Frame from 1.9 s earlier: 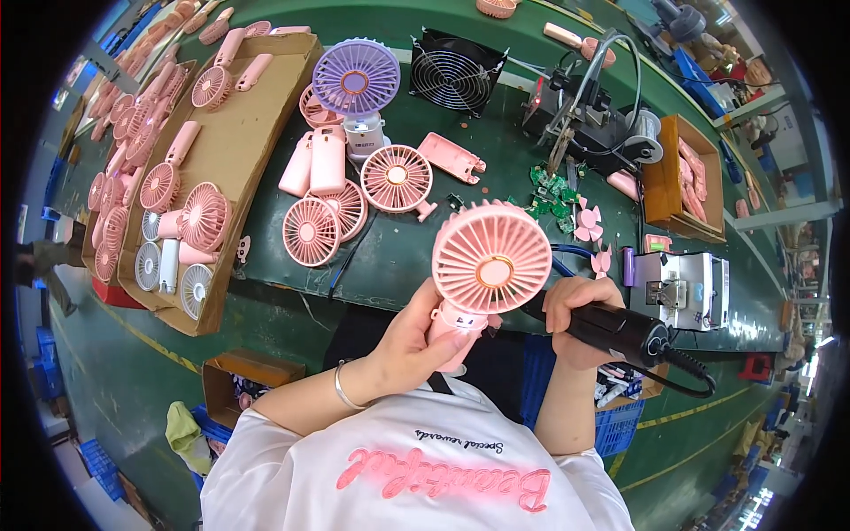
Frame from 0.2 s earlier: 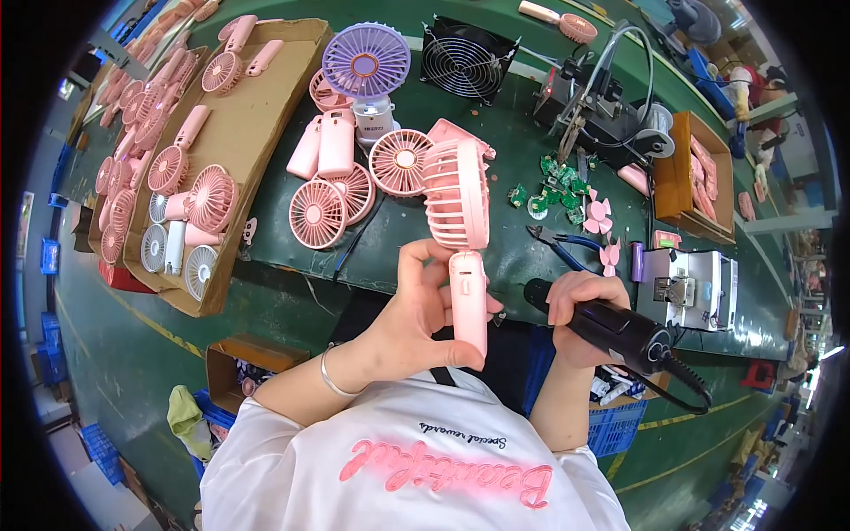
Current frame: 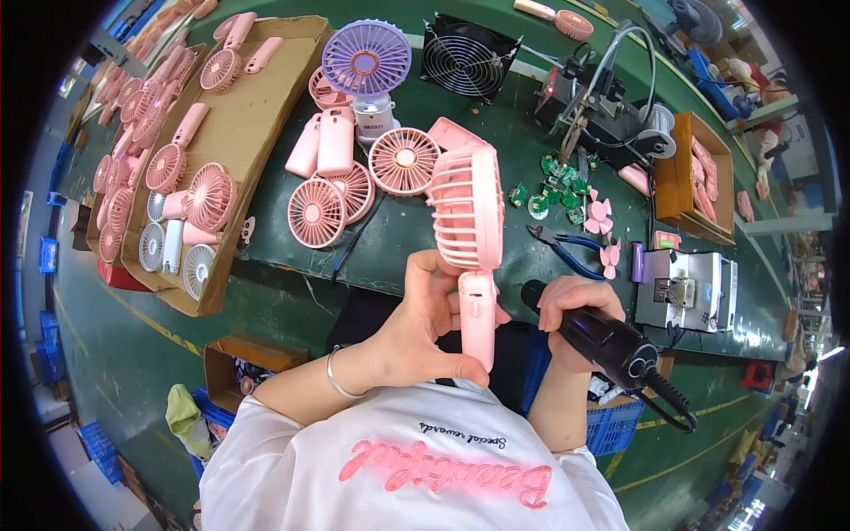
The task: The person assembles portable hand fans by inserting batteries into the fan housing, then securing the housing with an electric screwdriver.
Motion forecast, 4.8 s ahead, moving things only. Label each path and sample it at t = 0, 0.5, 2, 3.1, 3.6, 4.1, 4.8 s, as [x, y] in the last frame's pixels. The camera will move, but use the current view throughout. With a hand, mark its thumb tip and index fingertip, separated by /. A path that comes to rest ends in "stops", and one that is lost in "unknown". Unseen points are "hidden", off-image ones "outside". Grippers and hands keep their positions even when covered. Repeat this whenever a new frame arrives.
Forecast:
pink handheld fan: [471, 255] [468, 255] [488, 267] [368, 199] [227, 53] outside outside
black electric screwdriver: [600, 340] [602, 340] [587, 352] [600, 335] [591, 339] [588, 348] [545, 344]
pink handheld fan: [226, 61] [226, 61] [226, 61] [226, 61] [226, 61] [226, 61] [158, 61]
left hand: [487, 387]/[466, 262] [467, 344]/[476, 258] [459, 310]/[492, 292] [388, 279]/[414, 245] [247, 38]/[261, 39] [233, 70]/[219, 81] [158, 52]/[150, 54]
right hand: [600, 344]/[566, 300] [594, 333]/[567, 300] [549, 329]/[546, 308] [597, 333]/[563, 300] [596, 343]/[553, 300] [583, 339]/[553, 303] [516, 315]/[508, 294]

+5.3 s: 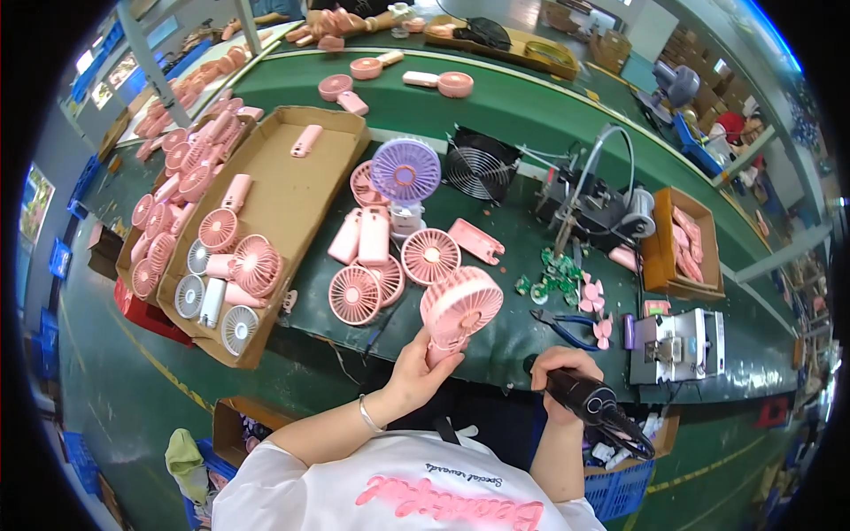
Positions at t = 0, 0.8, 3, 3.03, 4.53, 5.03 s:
black electric screwdriver: [579, 394] [584, 398] [599, 392] [599, 391] [638, 366] [619, 323]
pink handheld fan: [456, 316] [473, 335] [458, 348] [457, 348] [491, 345] [502, 347]
left hand: [458, 356]/[448, 321] [472, 379]/[481, 356] [428, 376]/[484, 354] [427, 376]/[483, 355] [491, 391]/[485, 351] [478, 388]/[478, 354]
right hand: [560, 376]/[545, 362] [559, 379]/[550, 366] [610, 390]/[572, 365] [611, 392]/[572, 366] [643, 354]/[637, 350] [638, 333]/[614, 317]

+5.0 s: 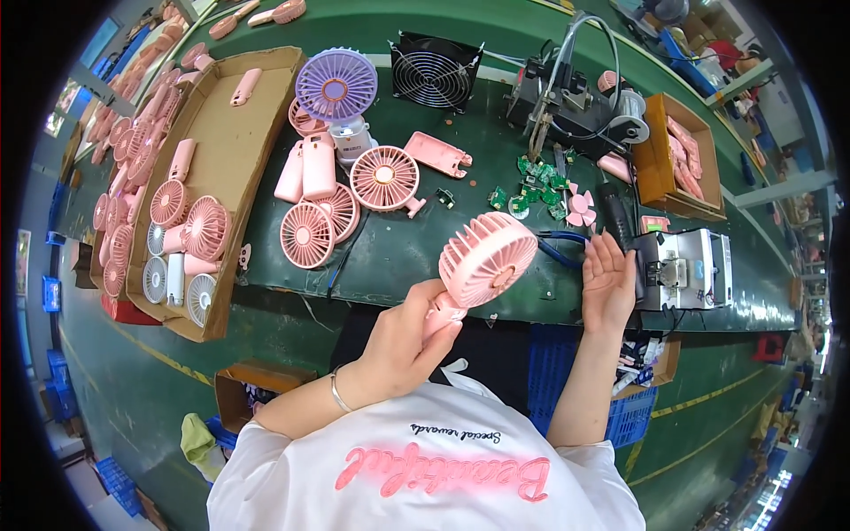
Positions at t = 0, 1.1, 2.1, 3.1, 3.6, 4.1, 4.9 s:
pink handheld fan: [475, 275] [477, 317] [371, 283] [283, 149] stops
round pink fan grille: hidden [507, 296] [458, 275] [451, 279] [279, 414] hidden hidden
left hand: [452, 325]/[447, 286] [453, 338]/[464, 321] [389, 300]/[391, 256] [311, 238]/[315, 231] [272, 415]/[273, 410] [305, 375]/[314, 383] [495, 3]/[487, 1]
right hand: [634, 252]/[606, 234] [504, 330]/[518, 269] [457, 289]/[467, 237] [432, 300]/[447, 251] [408, 257]/[397, 233] [459, 261]/[454, 255] [466, 290]/[469, 274]

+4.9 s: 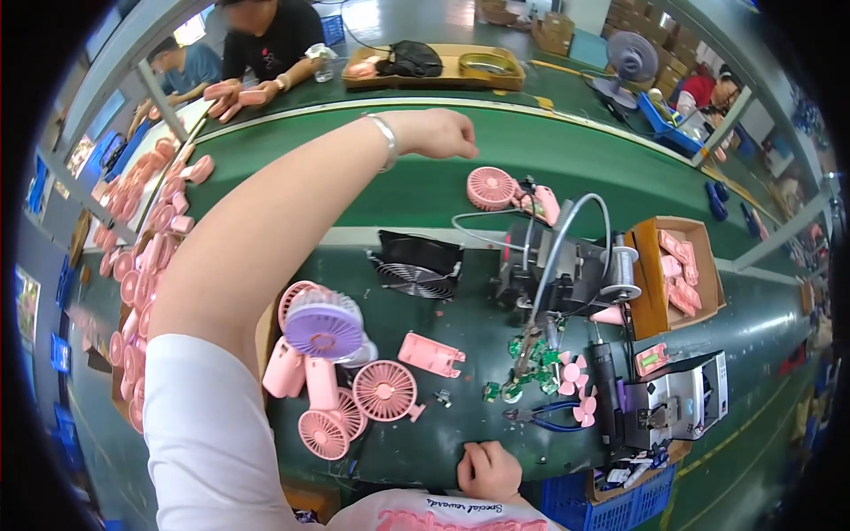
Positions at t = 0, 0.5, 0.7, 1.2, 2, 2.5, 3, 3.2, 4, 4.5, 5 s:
pink fan with open handle and green battery: [505, 192] [505, 192] [505, 192] [490, 200] [433, 152] [328, 526] outside [521, 524] [478, 483] [478, 496] [464, 498]
pink fan handle cover: [546, 203] [546, 203] [546, 203] [546, 203] [412, 79] outside [519, 520] [536, 486] [560, 421] [554, 414] [554, 414]
left hand: [472, 156]/[464, 149] [482, 205]/[469, 169] [482, 207]/[493, 167] [486, 204]/[502, 186] [402, 104]/[394, 93] [364, 319]/[327, 209] [462, 490]/[496, 470] [473, 470]/[508, 449] [458, 469]/[459, 429] [460, 493]/[466, 459] [465, 484]/[464, 450]
right hand: [468, 456]/[468, 445] [445, 467]/[452, 450] [445, 464]/[453, 449] [442, 462]/[449, 450] [455, 455]/[461, 446] [473, 456]/[475, 448] [473, 525]/[529, 458] [498, 483]/[536, 447] [553, 434]/[588, 418] [467, 463]/[476, 460] [481, 450]/[481, 450]

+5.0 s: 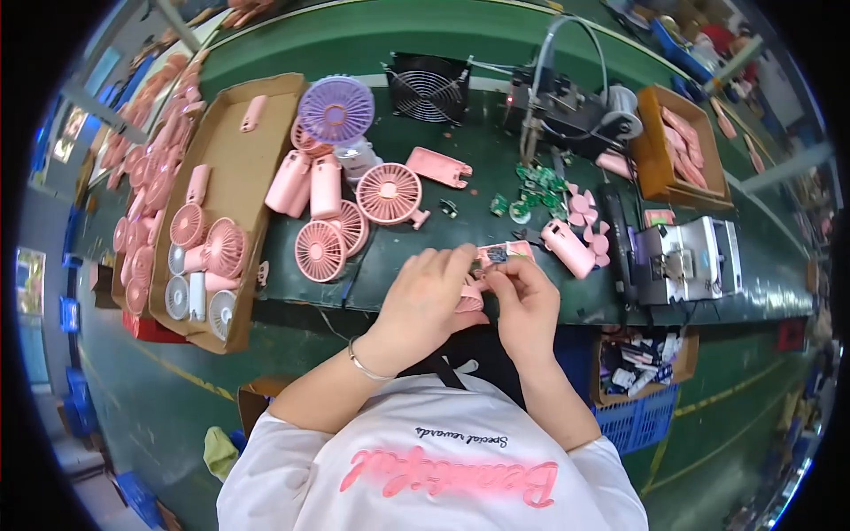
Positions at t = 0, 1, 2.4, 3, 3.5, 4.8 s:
pink fan with open handle and green battery: [478, 281] [486, 296] [500, 290] [484, 293] [495, 293] [518, 270]
left hand: [475, 315]/[476, 257] [499, 311]/[481, 275] [504, 327]/[503, 261] [500, 312]/[494, 257] [505, 311]/[502, 261] [488, 342]/[466, 220]
right hand: [494, 274]/[494, 274] [503, 284]/[506, 272] [524, 290]/[516, 279] [527, 288]/[522, 272] [517, 292]/[518, 284] [528, 316]/[542, 249]

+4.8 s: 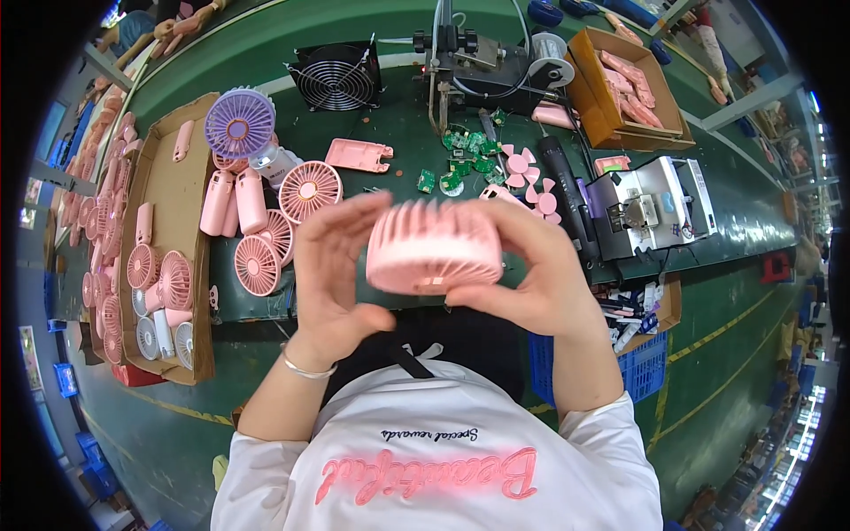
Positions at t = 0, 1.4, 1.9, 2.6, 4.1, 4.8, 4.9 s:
pink fan with open handle and green battery: [436, 248] [439, 263] [377, 235] [396, 260] [371, 250] [377, 258] [378, 258]
left hand: [413, 334]/[371, 205] [394, 338]/[455, 292] [386, 258]/[417, 251] [397, 273]/[431, 277] [383, 279]/[422, 254] [382, 289]/[420, 259] [385, 286]/[422, 254]
right hand: [457, 297]/[459, 219] [457, 279]/[450, 224] [417, 332]/[396, 313] [437, 303]/[414, 273] [406, 301]/[410, 286] [412, 301]/[416, 283] [411, 301]/[416, 282]

